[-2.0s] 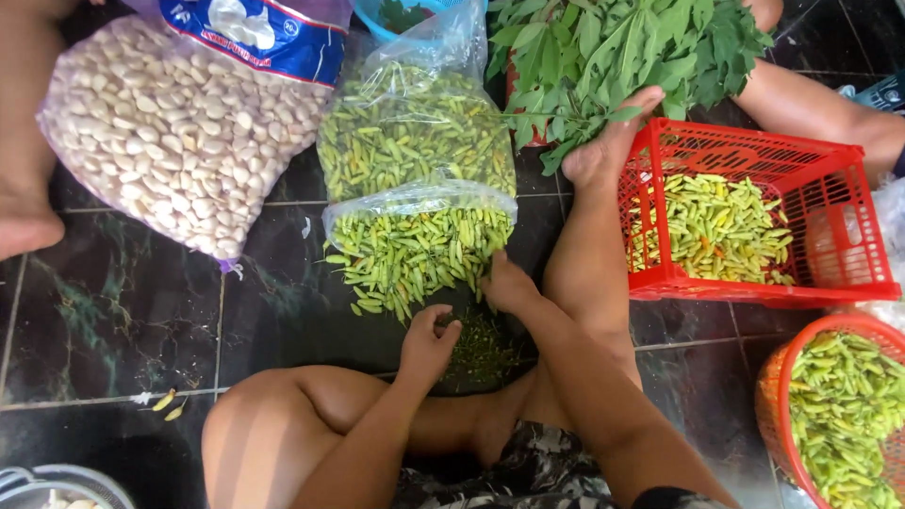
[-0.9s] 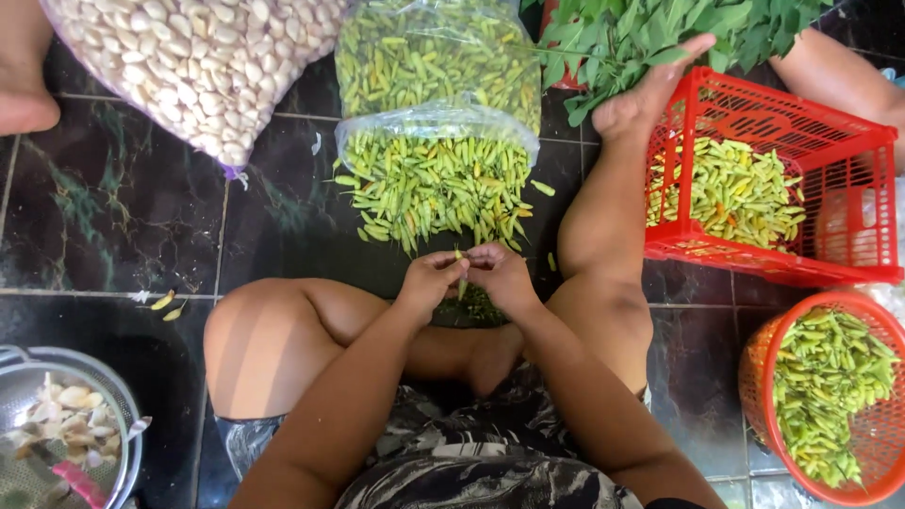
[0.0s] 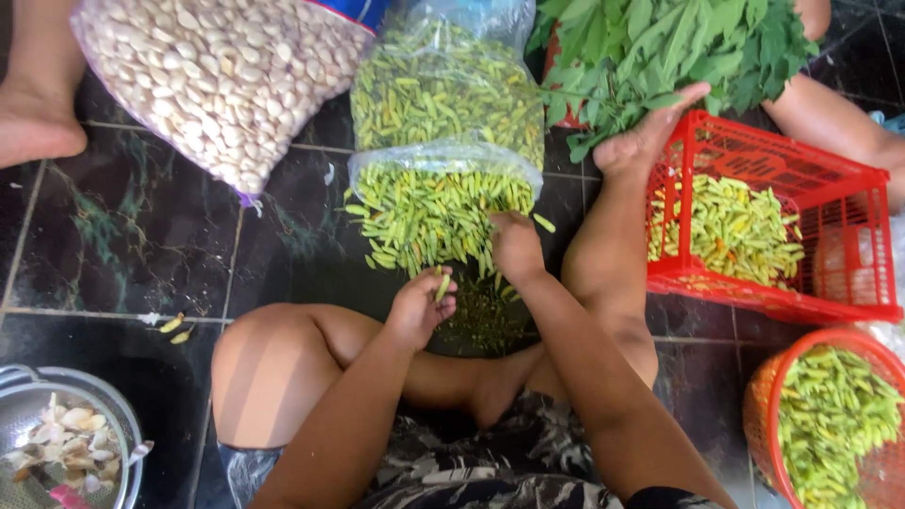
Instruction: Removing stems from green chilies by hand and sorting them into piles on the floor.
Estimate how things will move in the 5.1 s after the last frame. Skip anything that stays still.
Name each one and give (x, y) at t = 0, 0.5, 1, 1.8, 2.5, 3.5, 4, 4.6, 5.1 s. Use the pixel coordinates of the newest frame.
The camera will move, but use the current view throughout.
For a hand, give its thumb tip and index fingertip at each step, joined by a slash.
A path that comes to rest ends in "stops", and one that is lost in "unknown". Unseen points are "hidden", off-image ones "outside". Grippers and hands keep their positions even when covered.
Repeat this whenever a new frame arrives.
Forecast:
handful of green chilies: (443, 288) (475, 282) (435, 268) (440, 283) (469, 285) (463, 294) (460, 300) (473, 306) (462, 314)
yellowish chili: hidden (472, 232) (152, 287) stops
left hand: (442, 276)/(448, 271) (464, 267)/(470, 269) (421, 259)/(433, 255) (425, 268)/(440, 268) (474, 281)/(472, 283) (481, 288)/(473, 286) (456, 277)/(469, 283) (480, 313)/(471, 313) (467, 296)/(473, 291)
right hand: (492, 234)/(490, 223) (460, 226)/(465, 220) (393, 243)/(386, 234) (482, 302)/(486, 308) (482, 295)/(480, 294) (495, 275)/(491, 280) (512, 268)/(520, 269) (484, 292)/(484, 297) (518, 267)/(526, 267)

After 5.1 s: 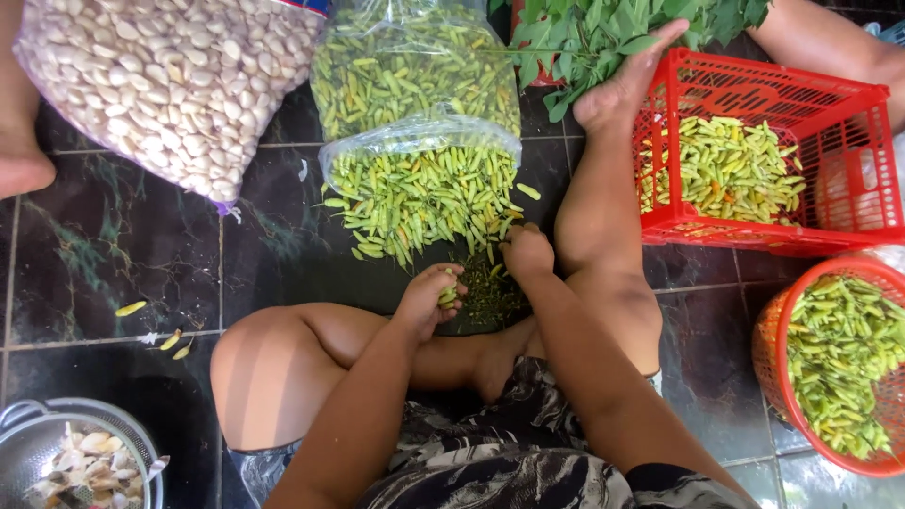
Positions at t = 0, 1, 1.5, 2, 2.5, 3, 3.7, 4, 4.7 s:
handful of green chilies: (448, 296) (439, 271) (433, 280) (435, 279) (420, 264) (435, 272) (417, 265) (444, 277) (445, 274)
left hand: (450, 277)/(457, 271) (452, 267)/(449, 266) (438, 261)/(437, 264) (448, 256)/(445, 262) (433, 252)/(430, 251) (453, 271)/(446, 269) (435, 255)/(432, 249) (458, 282)/(449, 275) (457, 270)/(458, 266)
right hand: (503, 241)/(512, 240) (469, 275)/(462, 277) (472, 261)/(476, 270) (485, 241)/(485, 242) (475, 261)/(487, 268) (468, 252)/(470, 255) (447, 305)/(451, 306) (463, 267)/(464, 271) (519, 256)/(521, 256)

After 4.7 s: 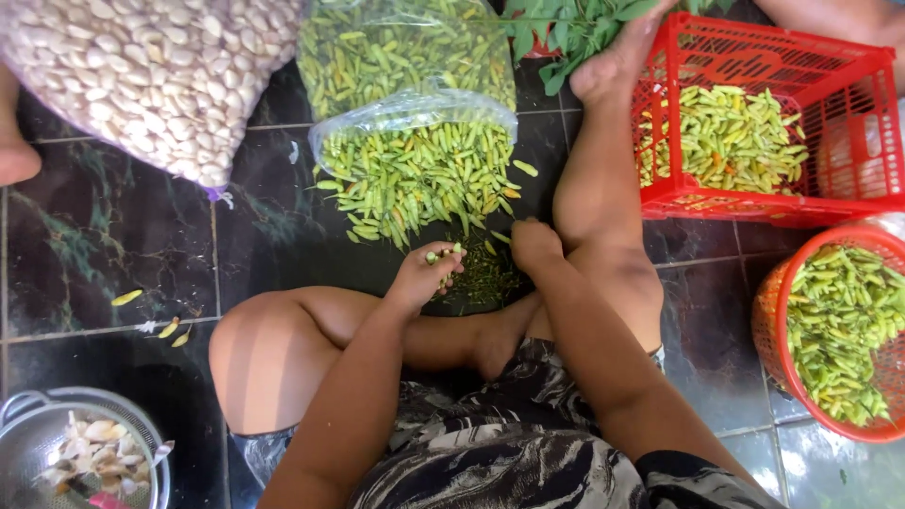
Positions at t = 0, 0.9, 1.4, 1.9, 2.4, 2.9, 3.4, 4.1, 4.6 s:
handful of green chilies: (444, 260) (421, 254) (437, 265) (444, 273) (444, 258) (445, 262) (444, 258) (475, 267) hidden
left hand: (456, 257)/(457, 252) (414, 223)/(422, 239) (454, 264)/(449, 262) (457, 276)/(456, 276) (456, 266)/(453, 261) (455, 251)/(448, 250) (456, 260)/(450, 257) (504, 260)/(501, 245) (542, 270)/(542, 236)
right hand: (520, 241)/(522, 241) (462, 284)/(465, 286) (474, 244)/(476, 248) (472, 230)/(472, 219) (458, 250)/(462, 254) (474, 223)/(483, 223) (462, 247)/(462, 249) (474, 229)/(464, 243) (507, 235)/(496, 234)

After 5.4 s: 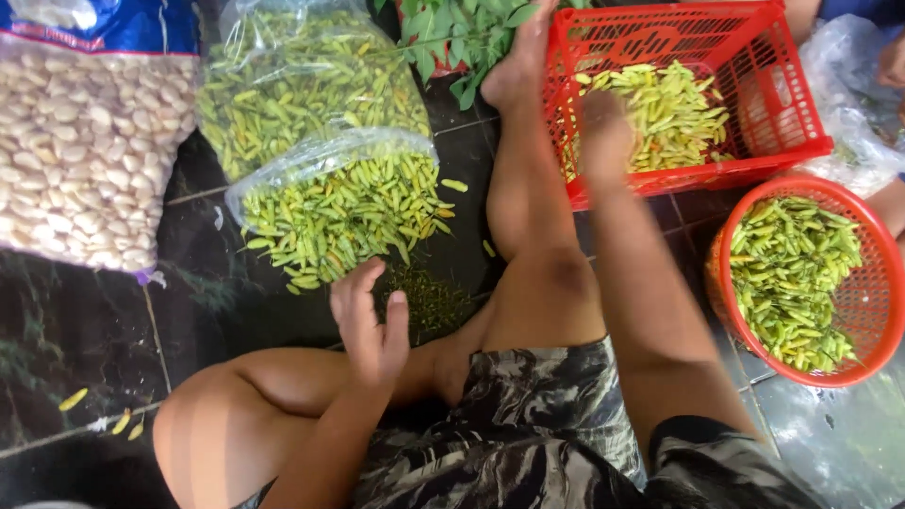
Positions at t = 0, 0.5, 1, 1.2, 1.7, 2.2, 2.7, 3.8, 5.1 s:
handful of green chilies: hidden hidden hidden hidden hidden hidden (404, 298) (405, 301) (384, 305)
pale green chili: (454, 185) (431, 238) (409, 291) (400, 312) (399, 307) (404, 323) hidden hidden hidden
left hand: (400, 298)/(384, 267) (404, 317)/(398, 299) (384, 297)/(401, 298) (374, 290)/(396, 293) (366, 290)/(385, 288) (375, 293)/(392, 300) (403, 289)/(409, 292) (407, 302)/(407, 301) (381, 280)/(388, 274)
right hand: (558, 1)/(543, 3) (548, 11)/(522, 9) (555, 17)/(557, 8) (532, 41)/(557, 4) (501, 89)/outside (529, 44)/outside (452, 166)/(488, 116) (412, 286)/(416, 278) (409, 257)/(412, 257)

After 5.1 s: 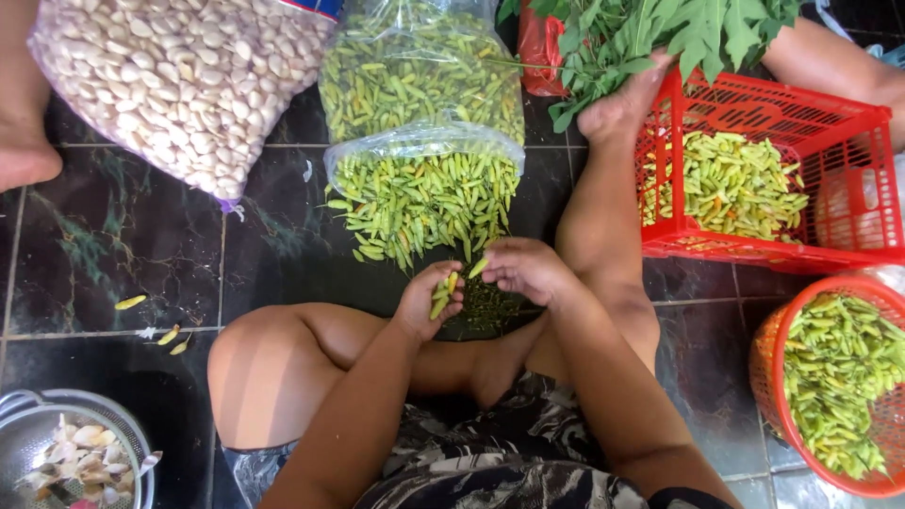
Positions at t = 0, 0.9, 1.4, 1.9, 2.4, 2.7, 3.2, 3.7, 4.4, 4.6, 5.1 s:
handful of green chilies: (444, 294) (442, 295) (464, 284) (452, 295) (446, 296) (450, 292) (452, 289) (458, 279) (459, 284) (453, 275) (463, 278)
left hand: (449, 270)/(455, 266) (439, 257)/(446, 268) (476, 290)/(471, 283) (455, 282)/(458, 273) (453, 266)/(448, 270) (457, 270)/(456, 275) (460, 264)/(458, 275) (469, 285)/(462, 280) (469, 287)/(462, 286) (463, 285)/(458, 282) (471, 286)/(466, 279)
right hand: (485, 255)/(486, 256) (457, 211)/(463, 207) (472, 276)/(474, 279) (465, 226)/(476, 223) (478, 232)/(481, 234) (476, 283)/(468, 275) (496, 273)/(501, 275) (470, 268)/(478, 257) (480, 252)/(497, 248) (486, 257)/(492, 261) (488, 266)/(486, 275)

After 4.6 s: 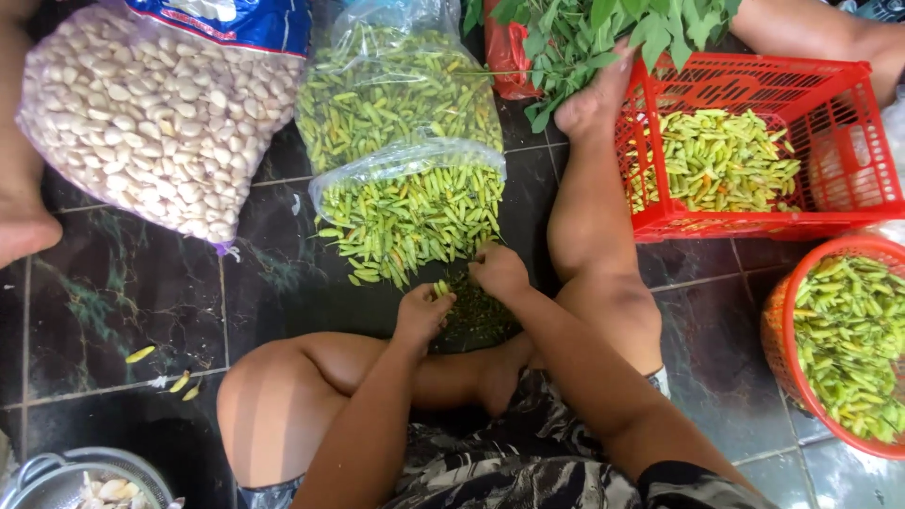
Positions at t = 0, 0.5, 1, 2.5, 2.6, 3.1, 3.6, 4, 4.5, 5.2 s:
handful of green chilies: (440, 288) (450, 290) (444, 292) (477, 295) (482, 296) hidden hidden hidden hidden hidden
left hand: (450, 298)/(446, 294) (459, 298)/(454, 291) (452, 288)/(452, 288) (506, 309)/(498, 267) (520, 307)/(513, 257) (441, 279)/(431, 233) (453, 297)/(447, 287) (460, 296)/(455, 291) (444, 266)/(443, 270) (434, 272)/(441, 276)
right hand: (471, 267)/(478, 269) (472, 276)/(473, 285) (478, 235)/(484, 235) (470, 255)/(462, 264) (481, 251)/(473, 257) (799, 121)/(773, 130) (514, 221)/(516, 214) (506, 232)/(512, 235) (460, 293)/(457, 300) (483, 241)/(497, 231)

